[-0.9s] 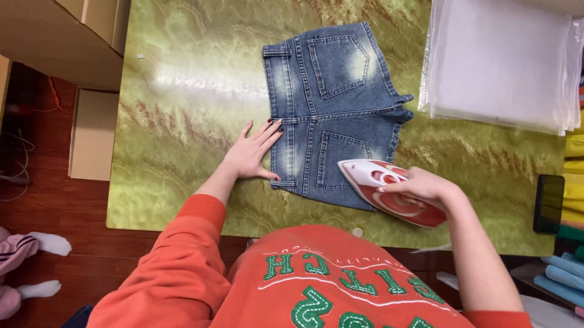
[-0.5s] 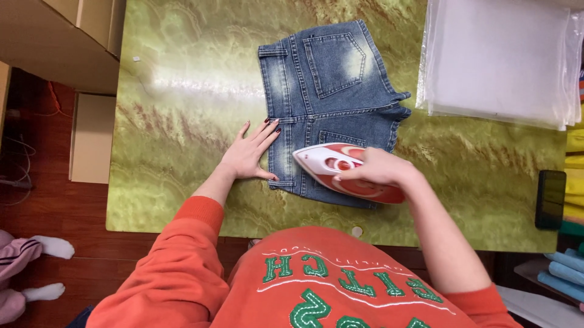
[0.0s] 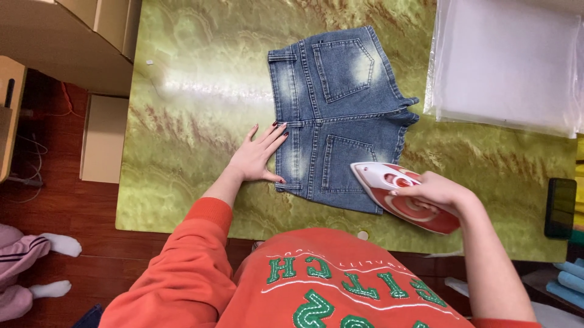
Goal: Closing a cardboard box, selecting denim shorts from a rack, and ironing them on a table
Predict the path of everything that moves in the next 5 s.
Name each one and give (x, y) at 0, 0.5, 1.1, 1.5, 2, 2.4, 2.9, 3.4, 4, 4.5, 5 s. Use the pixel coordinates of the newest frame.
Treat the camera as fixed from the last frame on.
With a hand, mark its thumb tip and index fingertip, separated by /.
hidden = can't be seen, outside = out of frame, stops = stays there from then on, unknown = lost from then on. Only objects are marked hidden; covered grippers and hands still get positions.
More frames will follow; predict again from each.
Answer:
red and white iron: (406, 196) (348, 171) (412, 198) (347, 175) (420, 201) (346, 175) (408, 196) (355, 176) (376, 175) (384, 184) (370, 169)
right hand: (395, 193)/(415, 201) (327, 177)/(342, 169) (397, 194)/(425, 204) (327, 182)/(345, 176) (406, 195)/(431, 207) (324, 184)/(340, 177) (396, 192)/(415, 199) (334, 179)/(349, 174) (358, 179)/(370, 173) (374, 183)/(391, 187) (349, 176)/(364, 169)

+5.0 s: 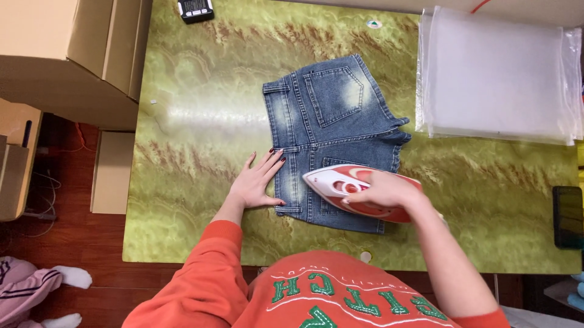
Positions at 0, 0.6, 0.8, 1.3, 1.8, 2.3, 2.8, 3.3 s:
red and white iron: (363, 192) (412, 209) (393, 197) (374, 196) (362, 185) (396, 199) (336, 179) (422, 206)
right hand: (342, 200)/(358, 192) (400, 205)/(422, 214) (367, 199)/(391, 202) (365, 195)/(385, 201) (340, 190)/(356, 181) (386, 197)/(406, 203) (314, 191)/(332, 183) (406, 204)/(436, 203)

